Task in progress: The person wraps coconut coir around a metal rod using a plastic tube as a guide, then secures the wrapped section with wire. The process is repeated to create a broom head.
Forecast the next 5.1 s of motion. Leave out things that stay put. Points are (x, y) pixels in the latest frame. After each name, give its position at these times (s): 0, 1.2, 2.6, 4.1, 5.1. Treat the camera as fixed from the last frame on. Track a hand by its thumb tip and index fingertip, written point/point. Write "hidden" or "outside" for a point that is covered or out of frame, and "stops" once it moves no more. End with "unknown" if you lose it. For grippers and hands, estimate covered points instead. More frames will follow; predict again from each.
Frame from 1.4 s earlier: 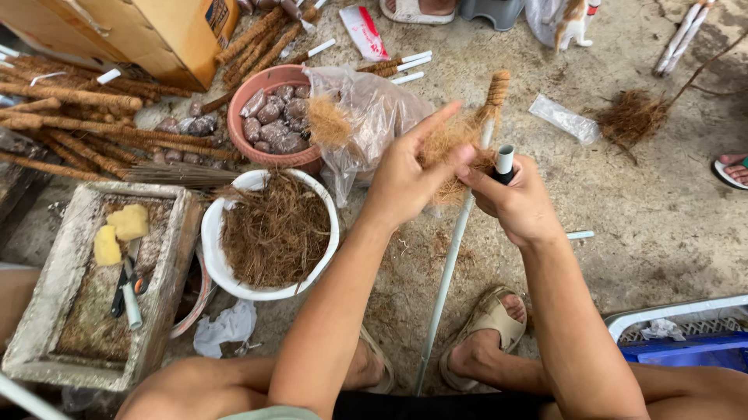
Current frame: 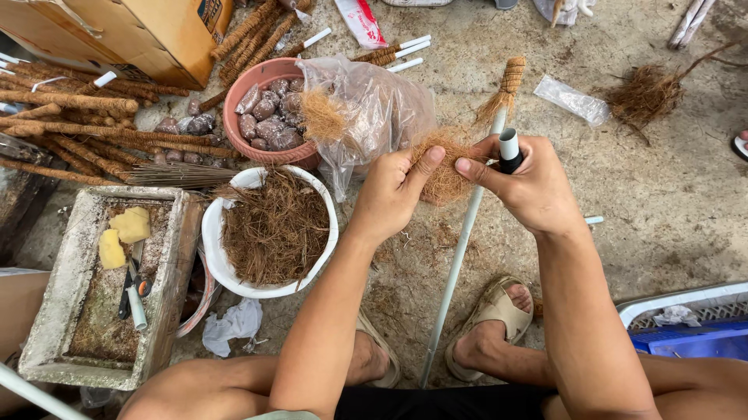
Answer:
grey rod with coir-wrapped end: (470, 219) (443, 217) (465, 217) (446, 215) (492, 236)
short plastic tube wound with black thread: (510, 152) (486, 158) (503, 151) (489, 155) (623, 78)
tuft of brown coconut coir: (443, 167) (438, 153) (426, 152) (459, 159) (532, 192)
left hand: (440, 150)/(425, 185) (432, 141)/(441, 113) (400, 139)/(413, 141) (439, 160)/(463, 125) (521, 177)/(539, 177)
right hand: (458, 171)/(469, 171) (440, 170)/(441, 168) (455, 170)/(462, 169) (446, 159)/(456, 172) (542, 102)/(523, 119)

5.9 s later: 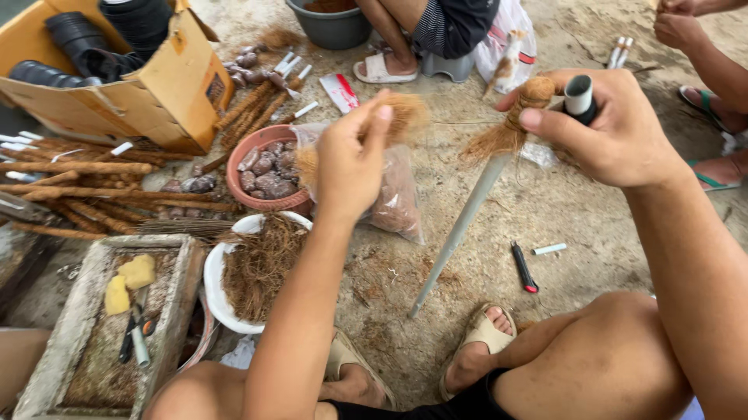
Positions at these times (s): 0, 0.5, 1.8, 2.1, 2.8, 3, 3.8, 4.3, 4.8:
grey rod with coir-wrapped end: (489, 177) (455, 188) (463, 194) (459, 195) (459, 194) (455, 194) (399, 181) (386, 187) (371, 196)
short plastic tube wound with black thread: (580, 100) (536, 115) (557, 115) (546, 111) (535, 118) (543, 121) (619, 78) (605, 191) (597, 208)
tuft of brown coconut coir: (400, 117) (440, 143) (460, 158) (457, 166) (469, 174) (473, 174) hidden hidden hidden
left hand: (388, 108)/(387, 89) (450, 139)/(466, 116) (442, 172)/(462, 139) (431, 150)/(470, 171) (468, 152)/(482, 141) (478, 163)/(484, 159) (434, 119)/(430, 140) (439, 140)/(432, 149) (425, 141)/(423, 150)
right hand: (523, 120)/(510, 106) (483, 141)/(467, 107) (506, 146)/(489, 117) (496, 140)/(486, 114) (482, 148)/(474, 123) (515, 150)/(508, 125) (571, 78)/(589, 108) (558, 195)/(603, 208) (547, 212)/(589, 225)

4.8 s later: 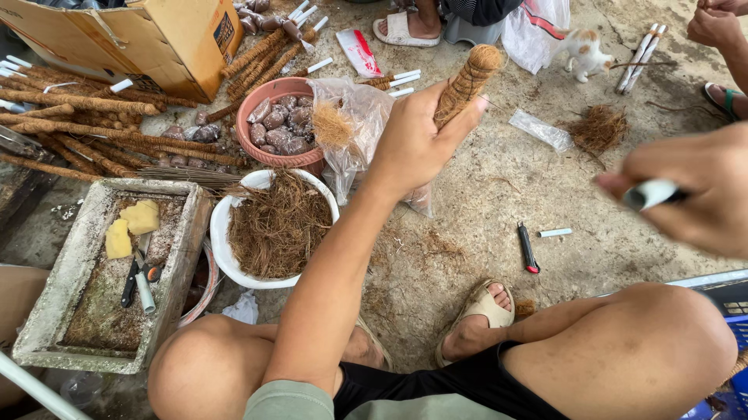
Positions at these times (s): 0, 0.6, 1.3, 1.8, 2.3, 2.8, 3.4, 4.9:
grey rod with coir-wrapped end: (418, 157) (503, 226) (446, 181) (452, 158) (517, 216) (495, 208) (417, 166) (461, 210)
short plastic tube wound with black thread: (654, 194) (461, 103) (619, 90) (598, 208) (474, 146) (519, 101) (599, 122) (541, 106)
left hand: (490, 103)/(481, 114) (598, 224)/(590, 210) (523, 140)/(499, 165) (518, 96)/(501, 113) (610, 188)/(601, 168) (575, 193)/(562, 175) (476, 119)/(468, 121) (540, 183)/(538, 164)
right hand: (599, 193)/(642, 210) (488, 97)/(503, 91) (581, 83)/(585, 125) (552, 183)/(623, 217) (503, 124)/(515, 121) (491, 128)/(535, 137) (579, 123)/(558, 159) (510, 106)/(517, 130)

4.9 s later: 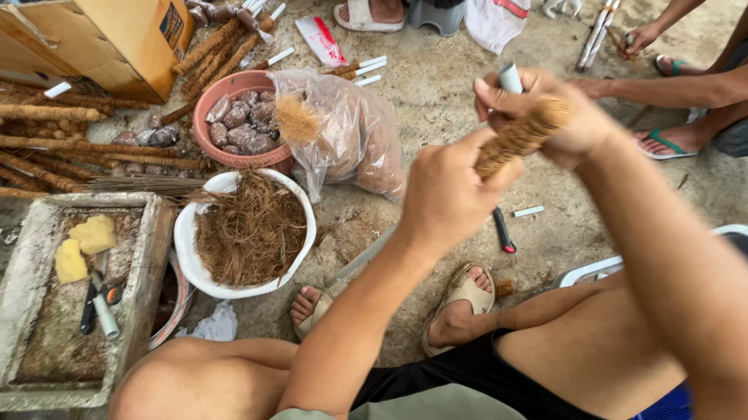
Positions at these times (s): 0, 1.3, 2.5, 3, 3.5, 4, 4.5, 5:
grey rod with coir-wrapped end: (442, 196) (363, 156) (361, 177) (363, 166) (397, 195) (444, 250) (395, 226) (363, 192)
short plastic tube wound with black thread: (511, 82) (496, 167) (426, 73) (449, 70) (419, 15) (276, 272) (373, 50) (469, 53)
left hand: (518, 161)/(514, 141) (418, 99)/(413, 116) (332, 88)/(416, 124) (434, 132)/(436, 130) (487, 178)/(444, 207) (548, 272)/(502, 284) (492, 225)/(467, 236) (428, 146)/(413, 170)
right hand: (480, 84)/(489, 109) (447, 179)/(480, 192) (378, 110)/(381, 93) (398, 113)/(390, 85) (383, 51)/(434, 55) (286, 327)/(345, 251) (345, 80)/(392, 93) (438, 46)/(462, 86)

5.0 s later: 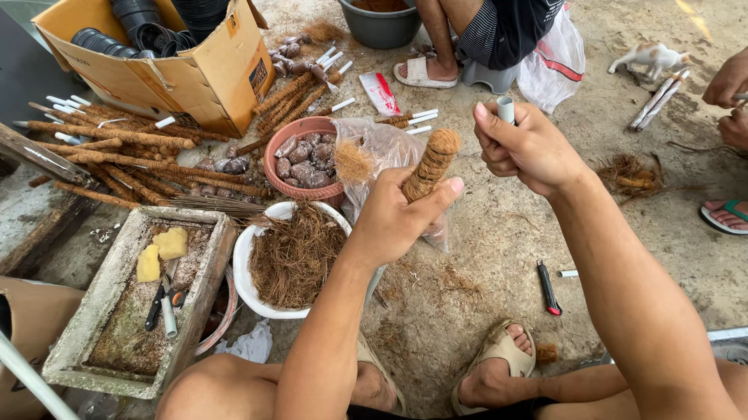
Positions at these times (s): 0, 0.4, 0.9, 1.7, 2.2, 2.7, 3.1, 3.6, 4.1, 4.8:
grey rod with coir-wrapped end: (395, 222) (374, 195) (358, 176) (481, 257) (440, 224) (405, 187) (430, 183) (511, 270) (476, 238) (438, 207)
short plastic tube wound with black thread: (506, 113) (509, 123) (484, 144) (438, 185) (496, 129) (534, 148) (432, 240) (475, 171) (526, 138) (590, 143)
left hand: (458, 190)/(443, 209) (412, 145)/(411, 165) (391, 113)/(387, 136) (547, 246)/(544, 223) (502, 190)/(492, 194) (457, 133)/(445, 155) (478, 130)/(469, 139) (589, 262)/(575, 240) (544, 218)/(530, 218) (513, 193)/(492, 208)
right hand: (479, 105)/(498, 141) (477, 118)/(463, 144) (443, 151)/(447, 163) (444, 209)/(466, 184) (466, 135)/(468, 157) (527, 150)/(515, 183) (448, 246)/(453, 234) (473, 188)/(504, 177) (498, 152)/(509, 171) (576, 135)/(552, 151)

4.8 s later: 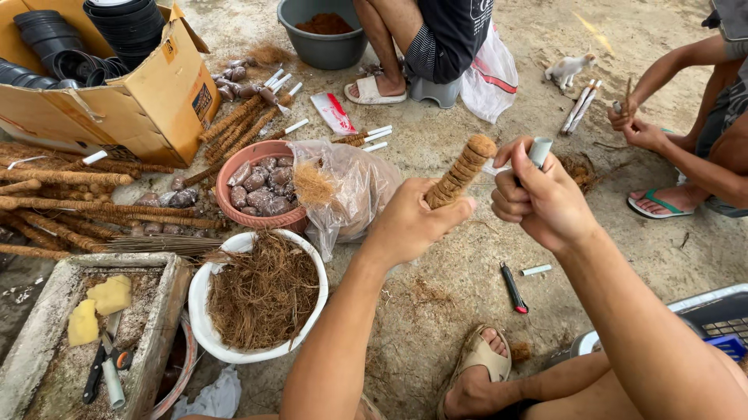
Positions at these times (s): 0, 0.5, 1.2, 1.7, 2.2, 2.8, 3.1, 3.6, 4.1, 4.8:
grey rod with coir-wrapped end: (403, 228) (403, 222) (466, 263) (428, 247) (385, 226) (391, 219) (428, 222) (462, 260) (407, 241) (388, 215)
short plastic tube wound with black thread: (538, 155) (484, 243) (408, 201) (471, 150) (513, 164) (452, 256) (432, 231) (405, 195) (462, 144) (511, 187)
left hand: (474, 208)/(456, 223) (444, 170)/(439, 173) (533, 240)/(515, 223) (488, 221)/(476, 216) (439, 186)/(426, 210) (436, 167)/(427, 174) (485, 182)/(467, 185) (523, 224)/(505, 229) (466, 204)/(458, 217) (432, 178)/(422, 196)
right hand: (525, 148)/(504, 164) (460, 258)/(489, 256) (417, 222)/(437, 201) (443, 158)/(455, 177) (503, 164)/(490, 184) (436, 268)/(474, 263) (421, 257)/(429, 259) (408, 223)/(444, 205) (439, 149)/(445, 165) (485, 191)/(491, 220)

